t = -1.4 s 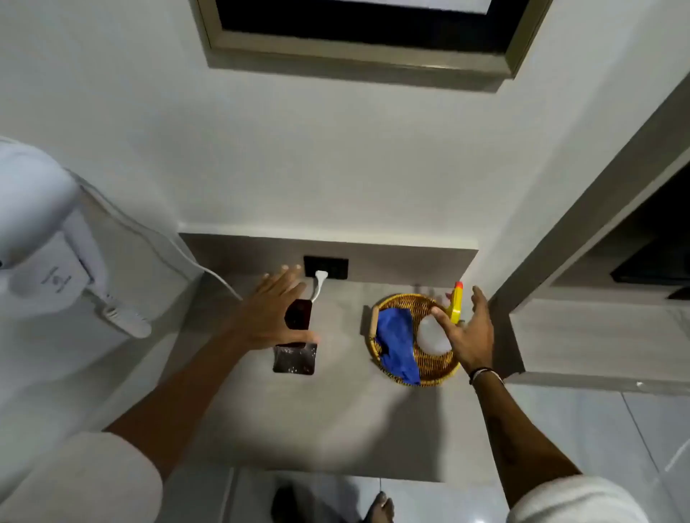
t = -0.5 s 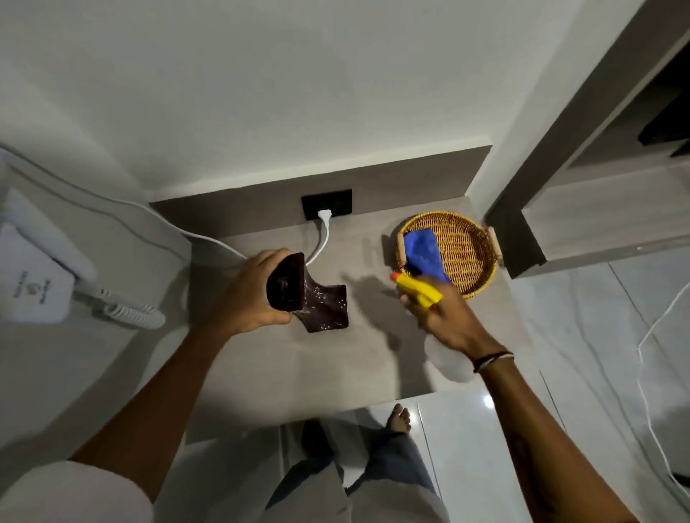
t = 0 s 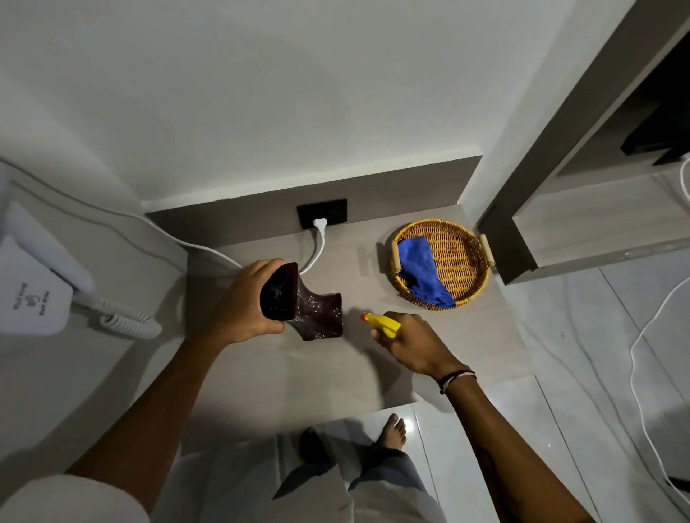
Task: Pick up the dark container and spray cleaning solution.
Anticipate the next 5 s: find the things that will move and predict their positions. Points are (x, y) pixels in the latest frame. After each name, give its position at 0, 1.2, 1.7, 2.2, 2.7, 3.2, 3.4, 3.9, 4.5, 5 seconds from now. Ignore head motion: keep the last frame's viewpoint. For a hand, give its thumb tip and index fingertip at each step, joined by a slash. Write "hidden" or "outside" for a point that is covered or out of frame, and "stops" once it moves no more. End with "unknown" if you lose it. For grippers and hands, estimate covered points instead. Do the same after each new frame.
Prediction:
dark red vase: (303, 304) (298, 314) (304, 317) (307, 317) (301, 318) (284, 327) (288, 330) (292, 328) (295, 327) (292, 320)
spray bottle with yellow trigger: (413, 356) (395, 357) (381, 363) (405, 361) (399, 364) (389, 405) (390, 402) (365, 396) (400, 391) (402, 392)
left hand: (287, 328)/(286, 265) (293, 329)/(279, 278) (288, 339)/(277, 273) (286, 341)/(274, 277) (286, 336)/(272, 278) (275, 290)/(257, 305) (277, 287)/(258, 312) (276, 358)/(273, 296) (278, 357)/(266, 301) (288, 290)/(264, 277)
right hand: (372, 330)/(385, 338) (350, 328)/(359, 333) (337, 335)/(341, 333) (368, 342)/(376, 341) (367, 341)/(374, 342) (359, 349)/(356, 332) (354, 350)/(356, 346) (318, 355)/(314, 333) (357, 350)/(371, 359) (360, 355)/(370, 361)

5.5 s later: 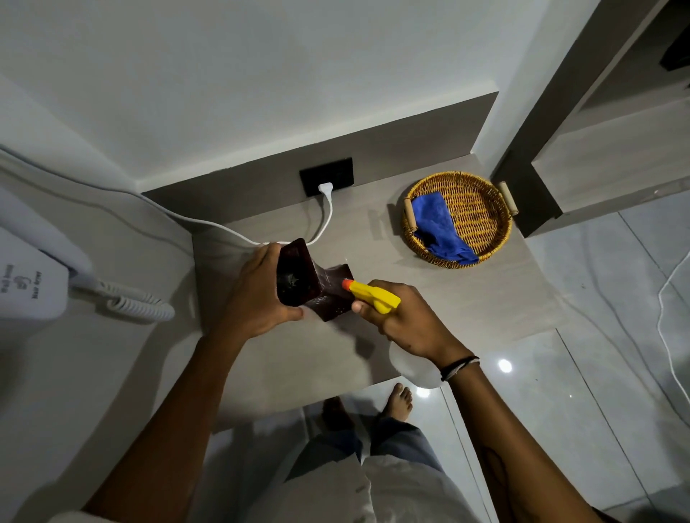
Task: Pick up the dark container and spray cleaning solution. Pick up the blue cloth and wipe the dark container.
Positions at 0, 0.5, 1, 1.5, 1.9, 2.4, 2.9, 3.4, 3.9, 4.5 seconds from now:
dark red vase: (313, 281) (316, 283) (325, 277) (340, 267) (343, 263) (344, 266) (334, 274) (321, 290) (316, 288) (343, 286)
spray bottle with yellow trigger: (401, 338) (423, 338) (492, 257) (484, 200) stops
blue cloth: (440, 229) (440, 229) (440, 229) (440, 229) (440, 229) (428, 205) (450, 205) (387, 293) (356, 273) (304, 278)
left hand: (308, 315)/(289, 252) (298, 318)/(290, 248) (315, 309)/(310, 239) (343, 299)/(319, 225) (363, 293)/(318, 222) (356, 291)/(324, 227) (339, 297)/(317, 238) (301, 318)/(286, 260) (311, 322)/(298, 260) (310, 318)/(300, 267)
right hand: (353, 304)/(365, 311) (381, 307)/(395, 313) (483, 223)/(491, 195) (487, 174)/(500, 146) (438, 224)/(435, 197) (421, 233)/(418, 201) (455, 242)/(464, 194) (395, 303)/(401, 264) (367, 320)/(358, 266) (326, 334)/(312, 273)

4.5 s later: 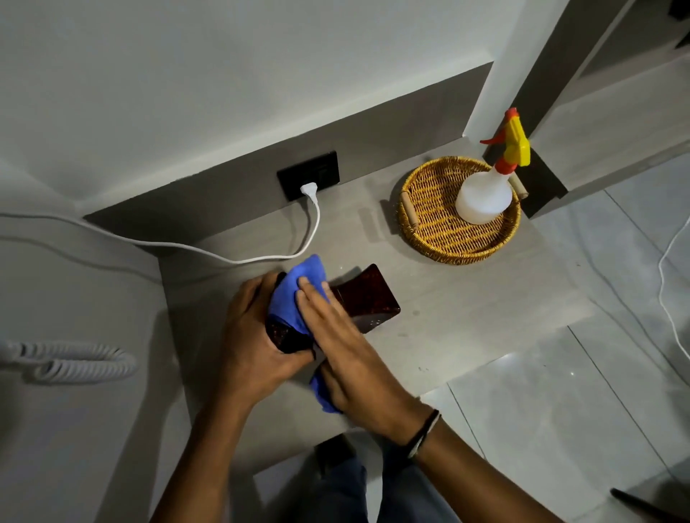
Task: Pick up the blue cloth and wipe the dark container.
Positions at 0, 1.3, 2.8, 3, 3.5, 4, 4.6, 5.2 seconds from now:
dark red vase: (347, 304) (332, 291) (330, 298) (347, 289) (357, 277) (347, 280) (365, 284) (338, 290)
blue cloth: (299, 300) (332, 280) (339, 284) (405, 267) (422, 286) (400, 277) (325, 277) (370, 268)
left hand: (312, 349)/(292, 286) (332, 329)/(313, 280) (333, 342)/(298, 297) (343, 332)/(301, 282) (336, 269)/(294, 229) (344, 314)/(312, 251) (341, 321)/(313, 280) (339, 325)/(302, 271)
right hand: (333, 364)/(308, 294) (365, 322)/(349, 262) (371, 332)/(343, 281) (426, 296)/(410, 245) (430, 283)/(411, 249) (418, 293)/(411, 241) (355, 334)/(333, 274) (398, 322)/(373, 269)

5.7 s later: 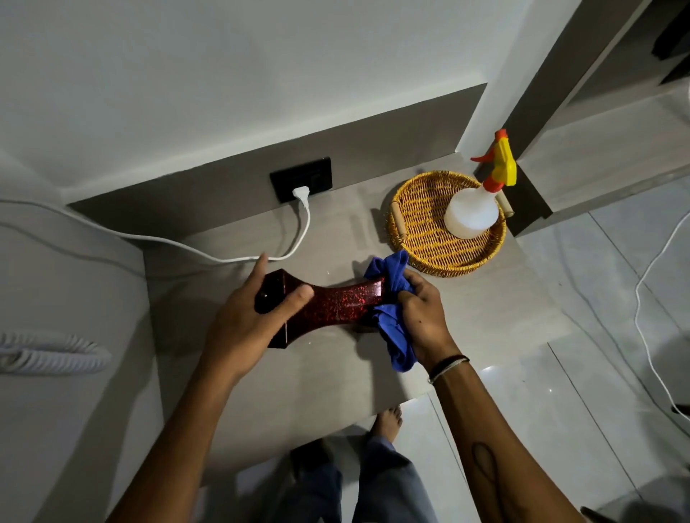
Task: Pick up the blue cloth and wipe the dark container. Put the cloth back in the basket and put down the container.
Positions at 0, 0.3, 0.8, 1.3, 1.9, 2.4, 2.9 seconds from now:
dark red vase: (326, 305) (327, 291) (324, 294) (322, 294) (331, 292) (330, 290) (335, 282)
blue cloth: (392, 306) (383, 288) (374, 269) (373, 270) (371, 267) (426, 208) (419, 208)
left hand: (308, 291)/(266, 249) (312, 333)/(291, 273) (309, 335)/(288, 274) (313, 333)/(286, 267) (327, 334)/(304, 268) (338, 336)/(301, 264) (352, 319)/(311, 245)
right hand: (400, 304)/(384, 271) (400, 292)/(394, 249) (383, 315)/(374, 265) (383, 316)/(375, 270) (390, 316)/(372, 263) (446, 260)/(433, 202) (409, 239)/(411, 209)

